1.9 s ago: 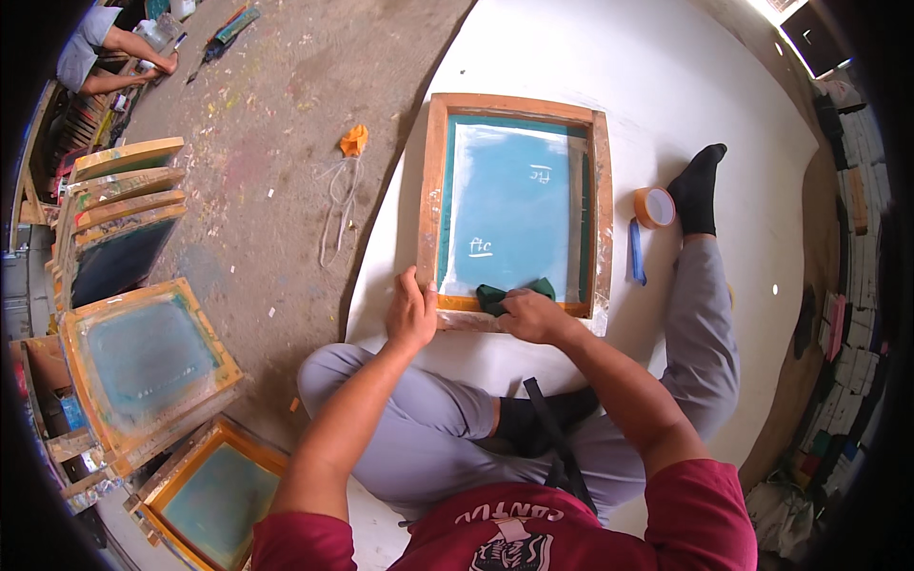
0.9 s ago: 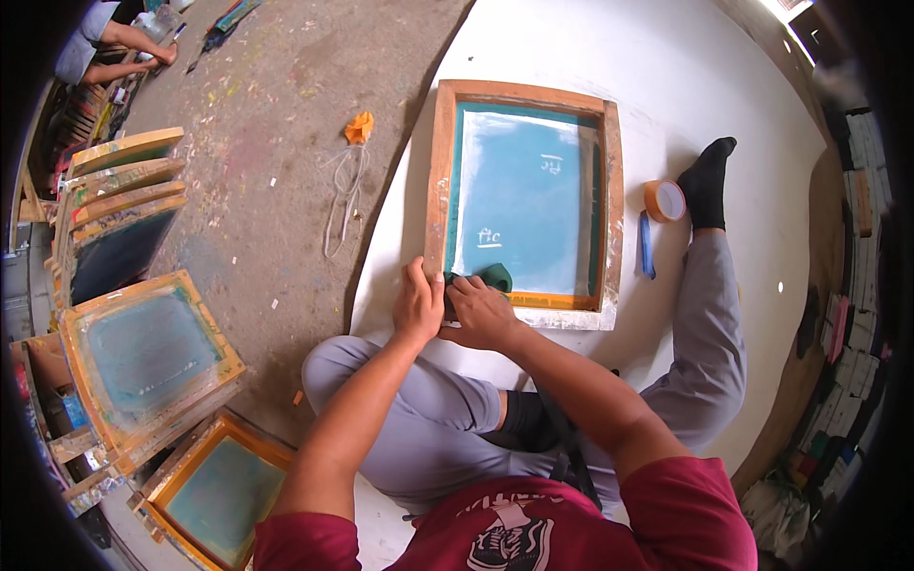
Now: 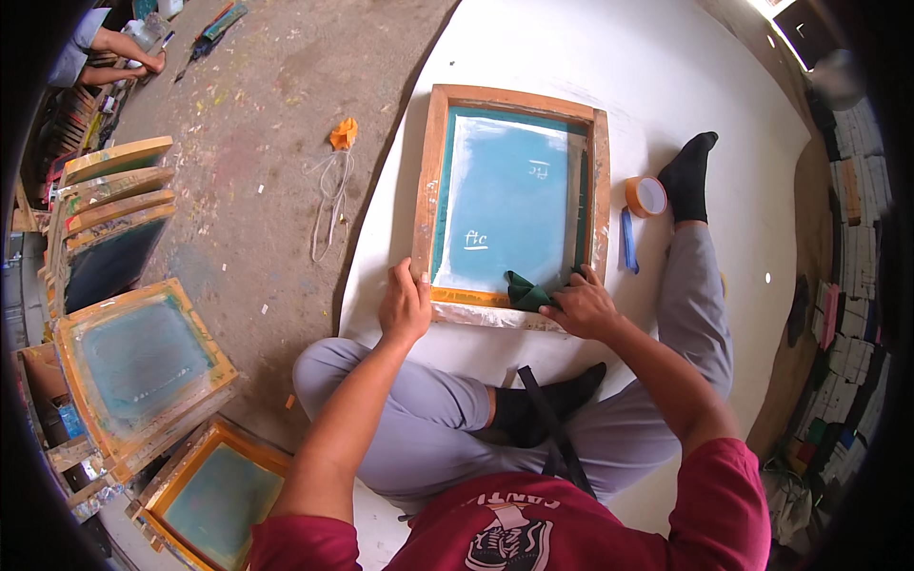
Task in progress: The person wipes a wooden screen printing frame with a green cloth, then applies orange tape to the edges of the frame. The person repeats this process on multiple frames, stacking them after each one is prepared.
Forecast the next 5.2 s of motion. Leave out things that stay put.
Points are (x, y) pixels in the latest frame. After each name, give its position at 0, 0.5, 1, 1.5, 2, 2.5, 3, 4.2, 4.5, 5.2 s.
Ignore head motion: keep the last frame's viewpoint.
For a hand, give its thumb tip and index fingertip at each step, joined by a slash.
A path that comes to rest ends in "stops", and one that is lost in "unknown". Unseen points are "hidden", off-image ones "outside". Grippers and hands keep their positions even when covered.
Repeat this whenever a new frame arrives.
green cloth: (528, 293) (453, 278) (451, 278) (514, 285) (504, 279) (456, 268) (464, 279) (459, 271) (458, 269) (497, 236)
right hand: (543, 312)/(558, 305) (433, 321)/(448, 307) (444, 302)/(464, 312) (538, 322)/(567, 315) (514, 322)/(532, 312) (434, 315)/(449, 303) (501, 325)/(522, 310) (439, 317)/(446, 311) (444, 314)/(451, 308) (496, 245)/(518, 234)

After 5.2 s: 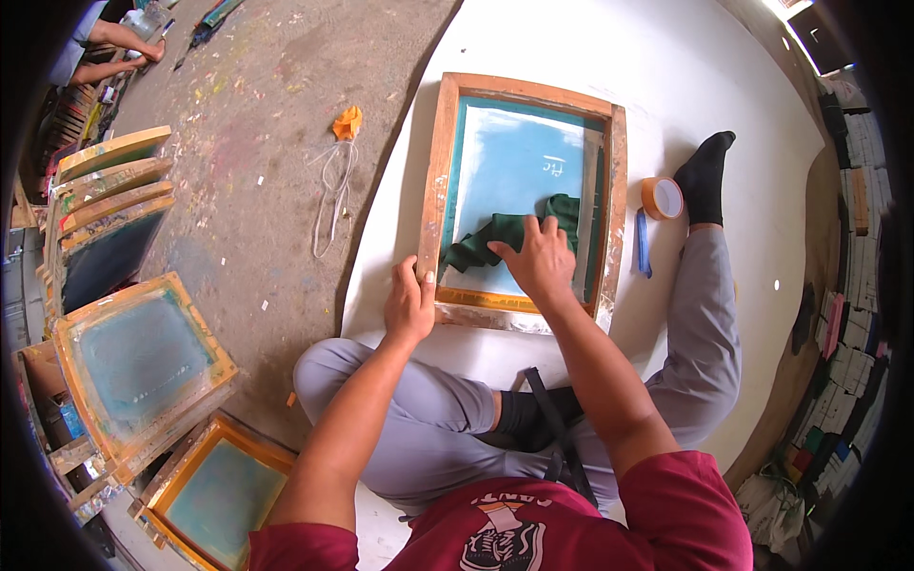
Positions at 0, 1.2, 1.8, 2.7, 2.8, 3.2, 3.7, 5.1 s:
green cloth: (506, 233) (513, 258) (518, 254) (520, 252) (520, 251) (521, 248) (553, 248) (557, 251)
right hand: (505, 242)/(527, 231) (443, 304)/(443, 302) (465, 304)/(466, 304) (453, 296)/(452, 297) (453, 297)/(453, 298) (487, 303)/(490, 305) (587, 314)/(585, 316) (552, 323)/(548, 322)

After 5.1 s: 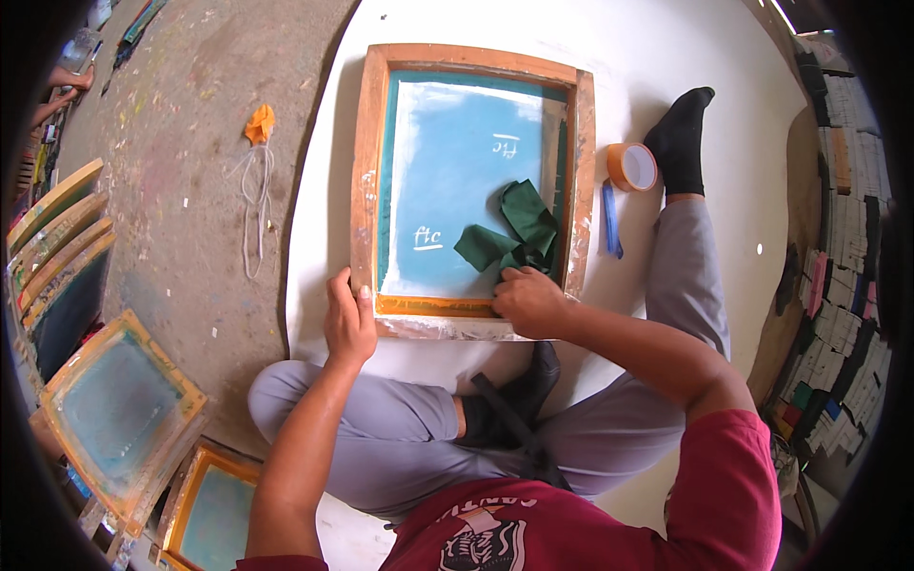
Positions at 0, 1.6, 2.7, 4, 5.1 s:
green cloth: (514, 236) (477, 215) (517, 223) stops
orange tape roll: (631, 167) (631, 167) (543, 277) (495, 356) (493, 343)
left hand: (363, 289)/(349, 269) (363, 277)/(346, 257) (478, 308)/(522, 233) (470, 415)/(465, 329) (493, 411)/(455, 336)
right hand: (514, 316)/(510, 314) (495, 245)/(485, 230) (598, 353)/(584, 337) (563, 455)/(602, 428) (570, 392)/(578, 391)

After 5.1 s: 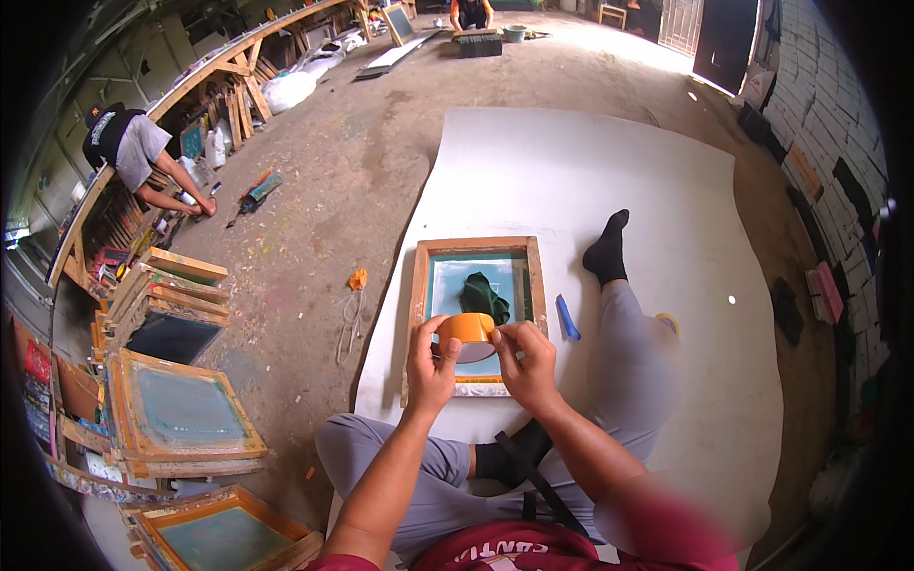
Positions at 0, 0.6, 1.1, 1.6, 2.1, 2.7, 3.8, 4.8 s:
orange tape roll: (467, 337) (476, 344) (480, 358) (488, 366) (523, 360) (523, 364) (518, 363) (566, 384)
orange tape strip: hidden hidden hidden hidden (461, 362) (468, 371) (466, 370) (485, 391)
left hand: (457, 338)/(444, 317) (453, 344)/(447, 350) (466, 352)/(462, 367) (459, 358)/(455, 366) (418, 358)/(418, 364) (432, 377)/(427, 375) (429, 366)/(428, 368) (419, 388)/(414, 391)
right hand: (496, 335)/(499, 334) (488, 348)/(489, 346) (475, 375)/(473, 364) (491, 381)/(496, 352) (520, 374)/(516, 348) (522, 374)/(517, 355) (514, 380)/(511, 351) (561, 399)/(565, 375)

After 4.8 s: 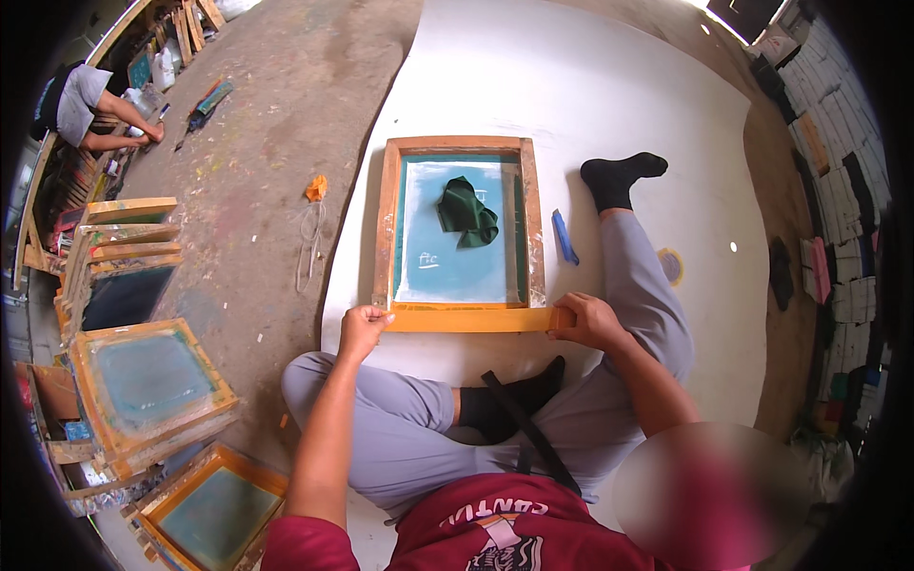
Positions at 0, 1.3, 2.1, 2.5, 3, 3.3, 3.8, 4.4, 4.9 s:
orange tape roll: (563, 320) (573, 319) (573, 319) (573, 319) (573, 319) (573, 319) (573, 319) (573, 319) (576, 305)
blue utility knife: (564, 237) (564, 237) (561, 228) (578, 238) (542, 322) (541, 317) (538, 318) (546, 319) (587, 296)
right hand: (555, 335)/(561, 307) (526, 346)/(536, 296) (557, 241)/(567, 235) (574, 247)/(582, 252) (545, 336)/(550, 321) (541, 336)/(544, 310) (539, 337)/(542, 310) (551, 336)/(554, 316) (577, 305)/(589, 302)

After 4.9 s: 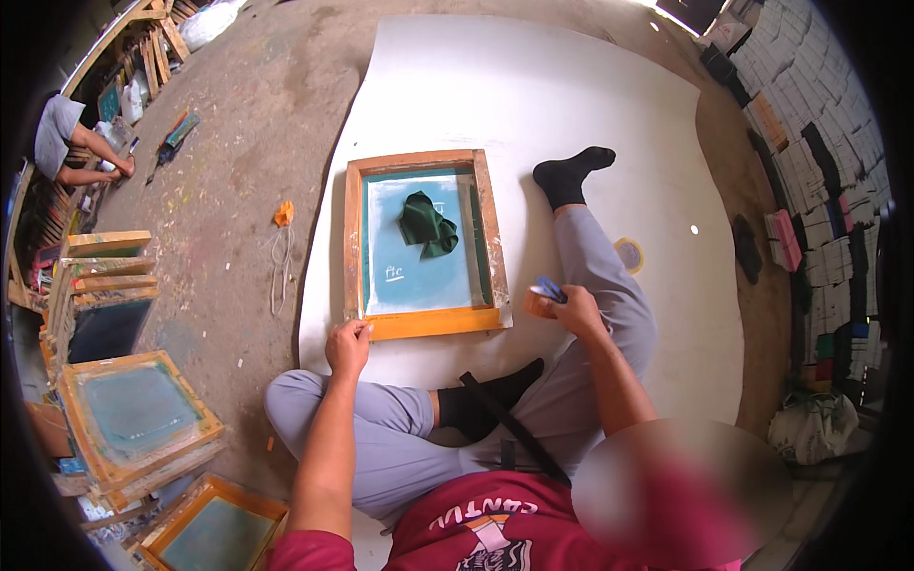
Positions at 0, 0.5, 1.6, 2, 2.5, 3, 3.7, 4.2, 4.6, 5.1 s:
orange tape roll: (540, 301) (530, 202) stops
blue utility knife: (550, 291) (526, 220) (528, 245) stops
orange tape strip: (434, 323) (432, 325) (424, 300) (427, 305) (424, 307) (425, 309) (428, 316) (432, 326) stops
left hand: (370, 328)/(364, 328) (367, 325)/(361, 325) (348, 299)/(346, 299) (359, 311)/(354, 306) (357, 312)/(344, 293) (361, 316)/(355, 315) (367, 324)/(367, 320) (367, 335)/(367, 334) (362, 337)/(366, 338) (367, 345)/(368, 340)
right hand: (542, 301)/(554, 298) (515, 232)/(529, 214) (493, 291)/(496, 292) (498, 292)/(501, 291) (496, 302)/(501, 293) (495, 306)/(495, 301) (496, 309)/(494, 307) (497, 319)/(494, 317) (497, 322)/(495, 322) (498, 326)/(497, 327)

